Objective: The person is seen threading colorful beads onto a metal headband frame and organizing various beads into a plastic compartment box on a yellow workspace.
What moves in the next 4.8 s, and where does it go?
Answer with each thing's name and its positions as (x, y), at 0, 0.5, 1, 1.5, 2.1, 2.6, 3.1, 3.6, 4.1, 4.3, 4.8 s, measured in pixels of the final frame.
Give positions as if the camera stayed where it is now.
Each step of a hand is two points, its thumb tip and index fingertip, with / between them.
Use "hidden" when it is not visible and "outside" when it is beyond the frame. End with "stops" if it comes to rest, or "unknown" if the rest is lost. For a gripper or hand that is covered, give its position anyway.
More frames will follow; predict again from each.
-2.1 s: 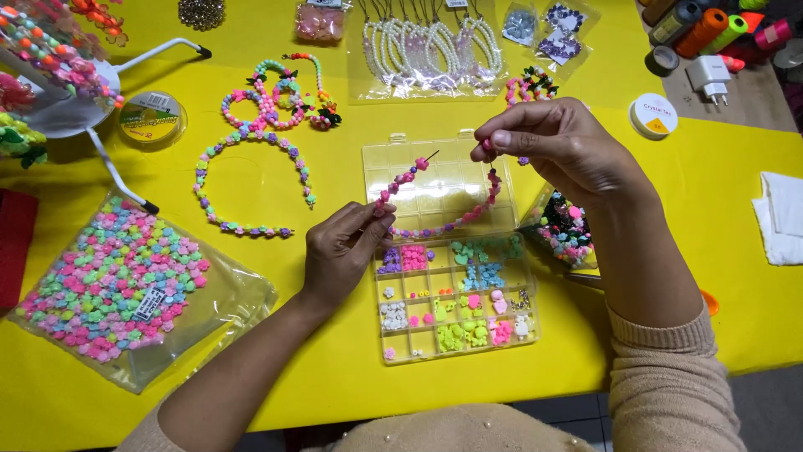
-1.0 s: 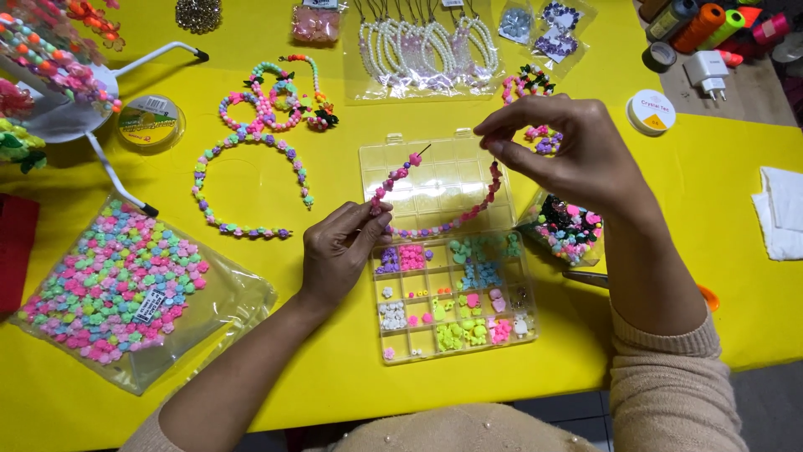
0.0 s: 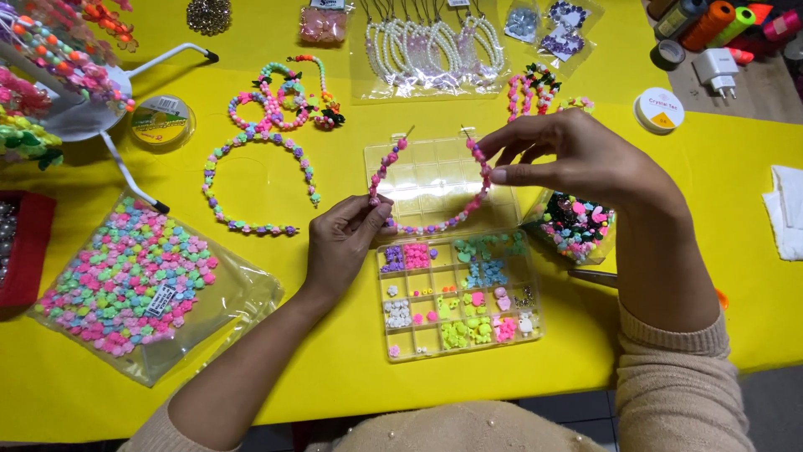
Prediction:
pink flower bead: (472, 144) (465, 139) (464, 140) (458, 130) (466, 136) (475, 142) hidden hidden hidden hidden hidden
pink flower bead: hidden hidden hidden hidden hidden (593, 183) (446, 132) (445, 141) stops
right hand: (493, 179)/(477, 154) (576, 196)/(568, 176) (594, 217)/(554, 200) (617, 195)/(586, 194) (577, 200)/(574, 194) (598, 177)/(594, 177) (449, 141)/(445, 125) (452, 145)/(440, 133) stops

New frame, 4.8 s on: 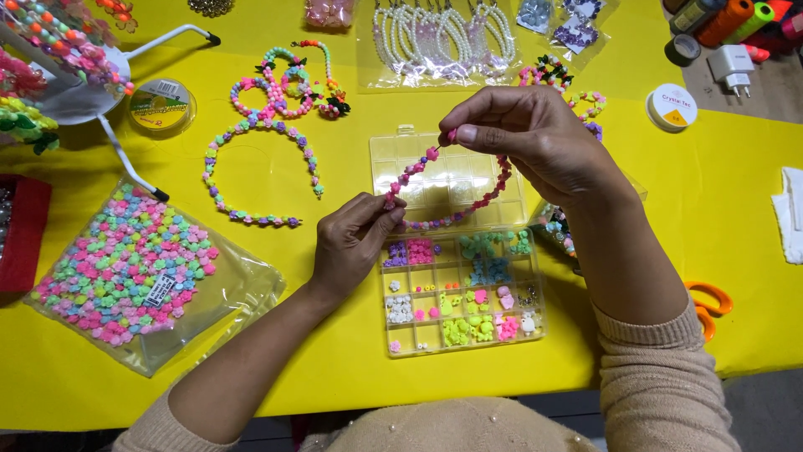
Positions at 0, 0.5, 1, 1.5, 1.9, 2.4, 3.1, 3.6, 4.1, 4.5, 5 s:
pink flower bead: hidden hidden hidden (494, 153) (496, 160) (479, 127) (489, 141) stops
pink flower bead: (452, 136) (429, 150) (434, 151) (427, 143) (428, 148) (417, 119) (426, 131) (433, 137) stops
pink flower bead: hidden hidden hidden hidden hidden hidden (518, 110) (487, 115) (485, 117) (486, 115) (486, 124)
right hand: (460, 141)/(448, 125) (434, 150)/(434, 139) (487, 148)/(488, 81) (594, 216)/(581, 212) (598, 216)/(582, 198) (545, 227)/(537, 215) (513, 115)/(515, 101) (491, 110)/(482, 97) (491, 115)/(478, 101) (494, 113)/(482, 100) (490, 118)/(476, 114)

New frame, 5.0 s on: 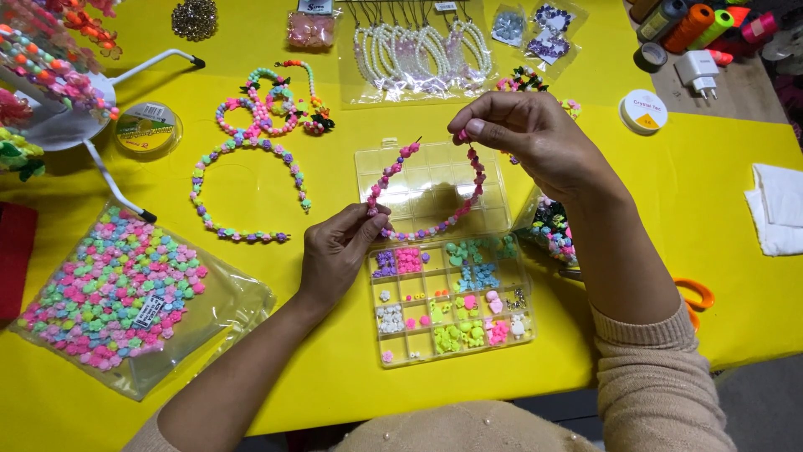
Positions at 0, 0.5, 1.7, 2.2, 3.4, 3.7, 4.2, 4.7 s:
pink flower bead: (472, 154) (472, 154) (478, 156) (475, 164) (465, 151) (451, 138) stops
pink flower bead: (414, 147) (415, 148) (415, 148) (410, 146) (402, 139) (394, 129) stops
pink flower bead: (463, 134) (465, 134) (470, 141) (469, 153) (462, 144) (447, 131) stops
right hand: (467, 128)/(453, 125) (468, 128)/(455, 125) (475, 140)/(464, 136) (476, 149)/(459, 146) (521, 296)/(506, 287) (513, 292)/(511, 293) (531, 304)/(522, 295) (535, 314)/(518, 301)

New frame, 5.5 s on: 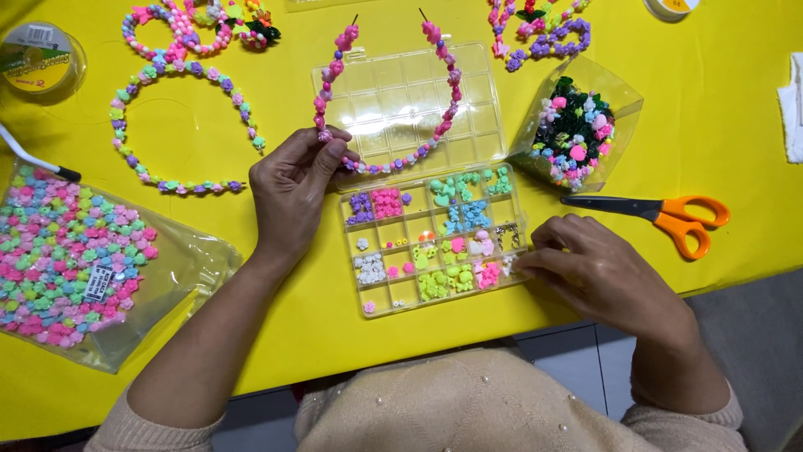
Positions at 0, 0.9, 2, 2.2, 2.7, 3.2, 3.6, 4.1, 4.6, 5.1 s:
pink flower bead: (434, 36) (433, 38) (433, 38) (432, 36) (433, 37) (433, 37) (437, 39) (437, 41) (450, 55) (455, 62)
pink flower bead: (353, 31) (351, 32) (349, 34) (349, 32) (349, 33) (350, 33) (352, 35) (356, 38) (367, 46) (375, 50)
pink flower bead: (429, 28) (428, 29) (428, 30) (427, 28) (428, 29) (428, 29) (432, 30) (432, 32) (443, 45) (451, 53)
white bead: (509, 265) (511, 264) (495, 224) (498, 212) stops
right hand: (525, 273)/(517, 259) (523, 272)/(522, 262) (509, 231)/(507, 224) (521, 241)/(517, 235) (521, 273)/(516, 269) (515, 273)/(532, 271) (530, 226)/(538, 212) (507, 298)/(504, 283) (508, 293)/(509, 287) (505, 299)/(511, 294)

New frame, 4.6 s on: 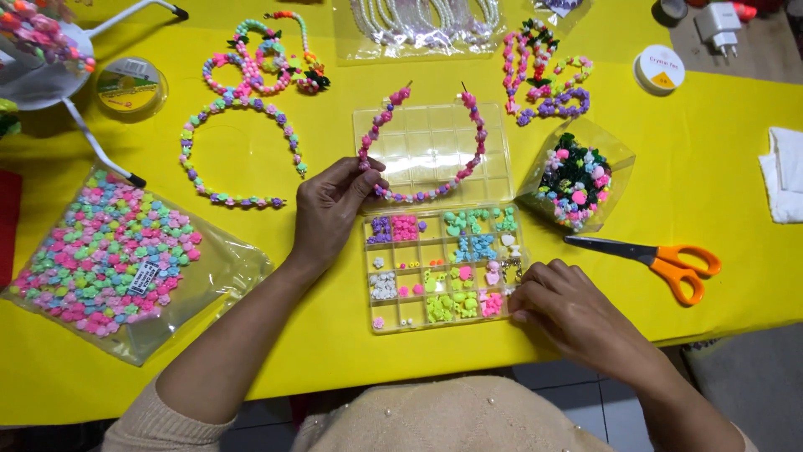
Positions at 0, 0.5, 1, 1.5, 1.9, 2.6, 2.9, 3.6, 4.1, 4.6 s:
pink flower bead: (405, 93) (411, 96) (409, 96) (414, 97) (424, 109) (426, 111) (429, 114) (430, 122) stops
small metal end bead: hidden hidden hidden (502, 246) (443, 90) (437, 101) (441, 101) (435, 113) stops
right hand: (513, 317)/(514, 312) (510, 321)/(515, 318) (513, 327)/(518, 328) (517, 255)/(506, 248) (457, 101)/(448, 81) (450, 99)/(443, 85) (453, 98)/(445, 85) (443, 110)/(436, 100) stops

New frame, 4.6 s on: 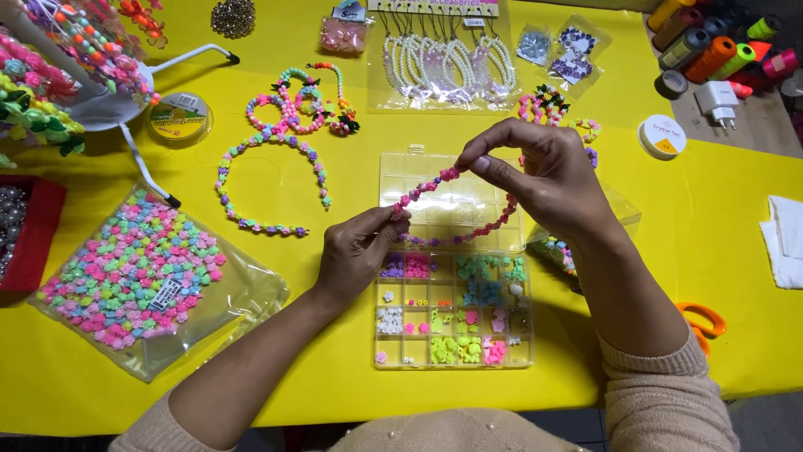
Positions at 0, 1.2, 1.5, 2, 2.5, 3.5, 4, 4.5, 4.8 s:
left hand: (397, 225)/(409, 214) (398, 221)/(409, 212) (397, 223)/(409, 212) (407, 228)/(404, 191) (394, 226)/(400, 201) stops

